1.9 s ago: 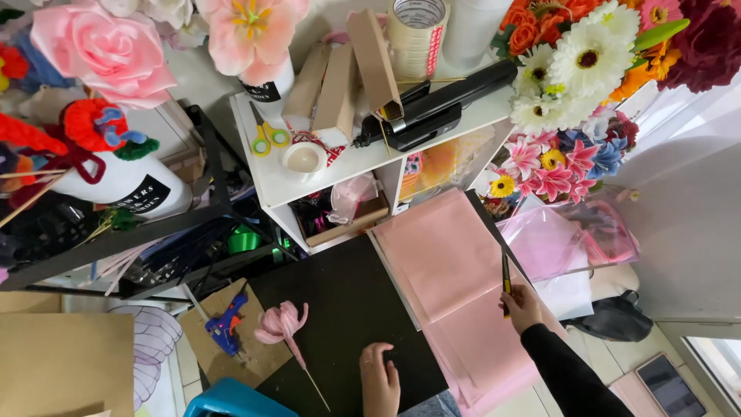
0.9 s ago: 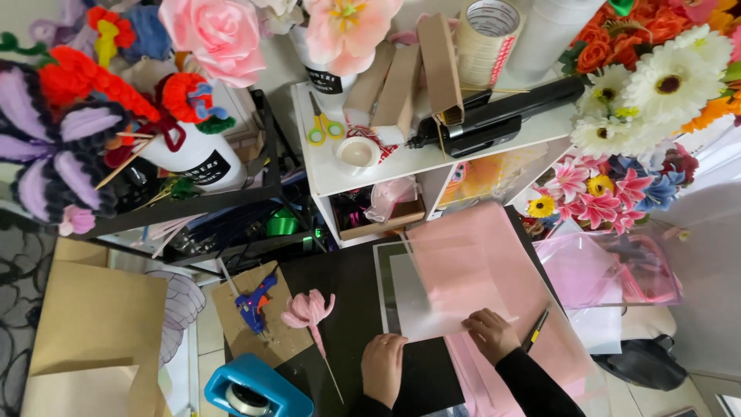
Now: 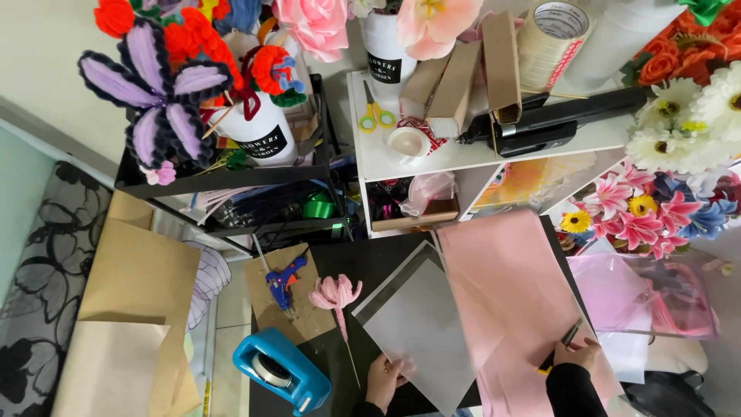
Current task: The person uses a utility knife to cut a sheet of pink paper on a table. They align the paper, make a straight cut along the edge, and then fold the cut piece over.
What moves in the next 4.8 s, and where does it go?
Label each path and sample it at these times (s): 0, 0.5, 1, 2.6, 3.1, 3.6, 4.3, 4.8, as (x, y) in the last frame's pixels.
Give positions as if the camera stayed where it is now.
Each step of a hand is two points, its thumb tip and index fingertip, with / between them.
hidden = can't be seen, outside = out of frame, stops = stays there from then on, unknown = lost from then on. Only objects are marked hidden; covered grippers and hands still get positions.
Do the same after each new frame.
yellow and black utility knife: (562, 345) (567, 336) (606, 329) hidden hidden (612, 320) (564, 329) (584, 350)
translucent pink wrapping sheet with clear border: (521, 313) (521, 313) (519, 310) (622, 289) (513, 325) (490, 321) (482, 323) (485, 333)
translucent white wrapping sheet with clear border: (426, 327) (430, 322) (425, 327) (424, 341) stops
left hand: (400, 359)/(406, 351) (395, 361)/(399, 353) (380, 356)/(380, 343) (512, 372)/(517, 370) (415, 347)/(411, 334) (401, 335)/(390, 320) (395, 310)/(393, 304) (405, 288)/(405, 290)
right hand: (557, 344)/(585, 339) (564, 328)/(562, 330) (572, 326)/(593, 337) unknown

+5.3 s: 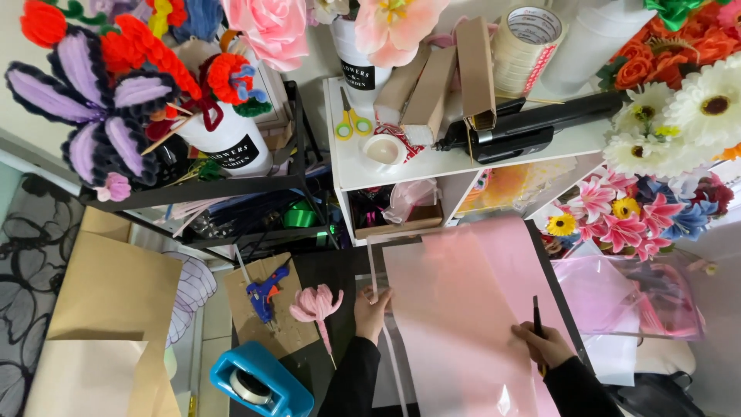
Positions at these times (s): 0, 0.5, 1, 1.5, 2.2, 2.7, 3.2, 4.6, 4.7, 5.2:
yellow and black utility knife: (538, 334) (533, 304) (519, 315) (547, 344) (556, 368) (534, 379) (526, 392) (594, 389) (597, 393) (614, 400)
translucent pink wrapping sheet with clear border: (454, 330) (446, 315) (440, 314) (465, 324) (476, 331) (474, 319) (473, 321) stops
left hand: (391, 291)/(378, 289) (379, 280)/(360, 279) (388, 297)/(374, 293) (410, 351)/(410, 356) (394, 370)/(393, 377) (390, 394)/(381, 407) (411, 404)/(418, 410) (380, 397)/(387, 404) (376, 391)/(382, 398) (446, 377)/(450, 378)
right hand: (515, 330)/(523, 337) (509, 299)/(515, 303) (495, 325)/(498, 326) (520, 339)/(523, 340) (527, 353)/(536, 357) (516, 353)/(525, 368) (509, 363)/(515, 379) (608, 350)/(607, 367) (607, 355)/(610, 374) (609, 363)/(607, 380)

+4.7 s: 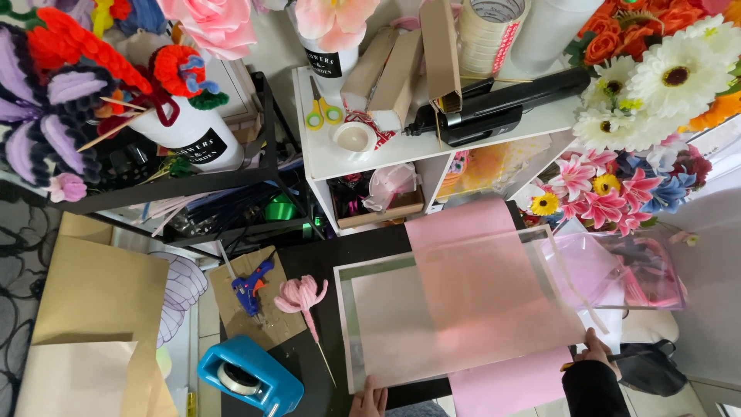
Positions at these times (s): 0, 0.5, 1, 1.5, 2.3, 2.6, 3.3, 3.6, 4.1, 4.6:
yellow and black utility knife: (579, 364) (596, 369) (592, 350) (599, 333) (533, 308) (489, 311) stops
translucent pink wrapping sheet with clear border: (461, 308) (462, 307) (466, 301) (444, 293) (436, 295) stops
left hand: (367, 375)/(374, 382) (434, 358)/(438, 359) (362, 363)/(368, 362) (343, 366)/(346, 368) (368, 387)/(370, 355) (367, 382)/(378, 349) (368, 385)/(379, 352) (434, 379)/(426, 342) (405, 390)/(393, 359) (369, 394)/(357, 365)
right hand: (590, 328)/(592, 345) (592, 335)/(590, 351) (596, 317)/(602, 334) (567, 312)/(574, 327) (532, 313)/(538, 304) (468, 315)/(472, 296) (443, 379)/(454, 336) stops

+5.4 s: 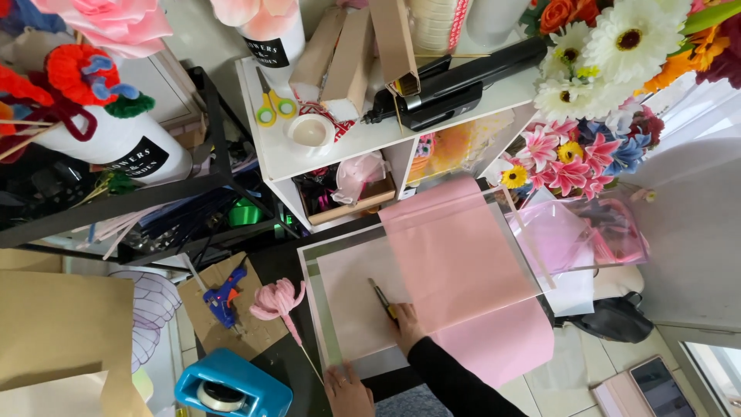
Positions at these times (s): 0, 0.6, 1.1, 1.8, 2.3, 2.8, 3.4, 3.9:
left hand: (366, 389)/(346, 364) (365, 383)/(346, 369) (362, 383)/(346, 368) (364, 384)/(347, 370) (361, 379)/(348, 369) (469, 363)/(456, 325) (444, 352)/(447, 334) (380, 353)/(377, 333)
right hand: (391, 317)/(391, 305) (482, 342)/(487, 305) (533, 302)/(556, 284) (556, 283)/(559, 287) (553, 282)/(555, 289) (483, 339)/(465, 311) (496, 295)/(500, 282) (389, 310)/(390, 308)

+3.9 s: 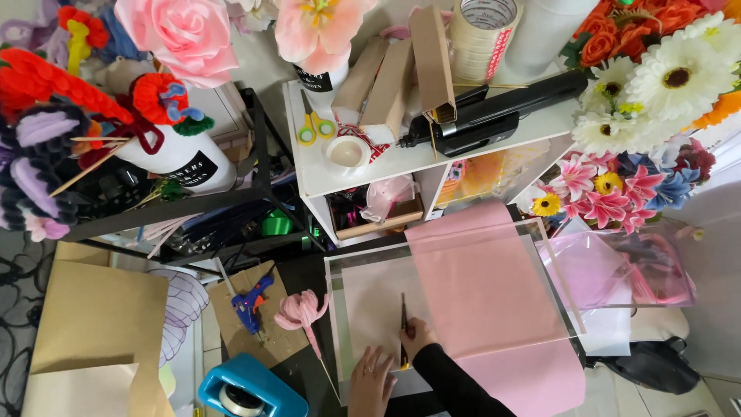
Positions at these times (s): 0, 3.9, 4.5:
yellow and black utility knife: (404, 330) (514, 340) (519, 272)
translucent pink wrapping sheet with clear border: (447, 299) (449, 329) (428, 292)
right hand: (407, 331)/(408, 330) (485, 333)/(498, 351) (489, 273)/(511, 281)

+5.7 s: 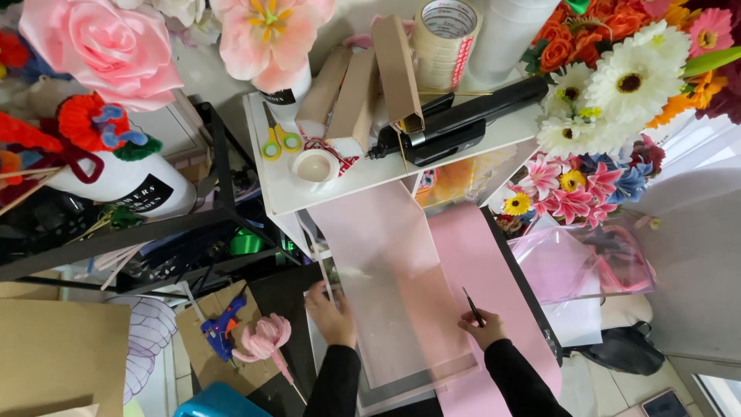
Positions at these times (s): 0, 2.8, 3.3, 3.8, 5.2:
yellow and black utility knife: (476, 313) hidden hidden (502, 359) (441, 278)
translucent pink wrapping sheet with clear border: (384, 290) hidden (392, 351) (376, 330) (378, 321)

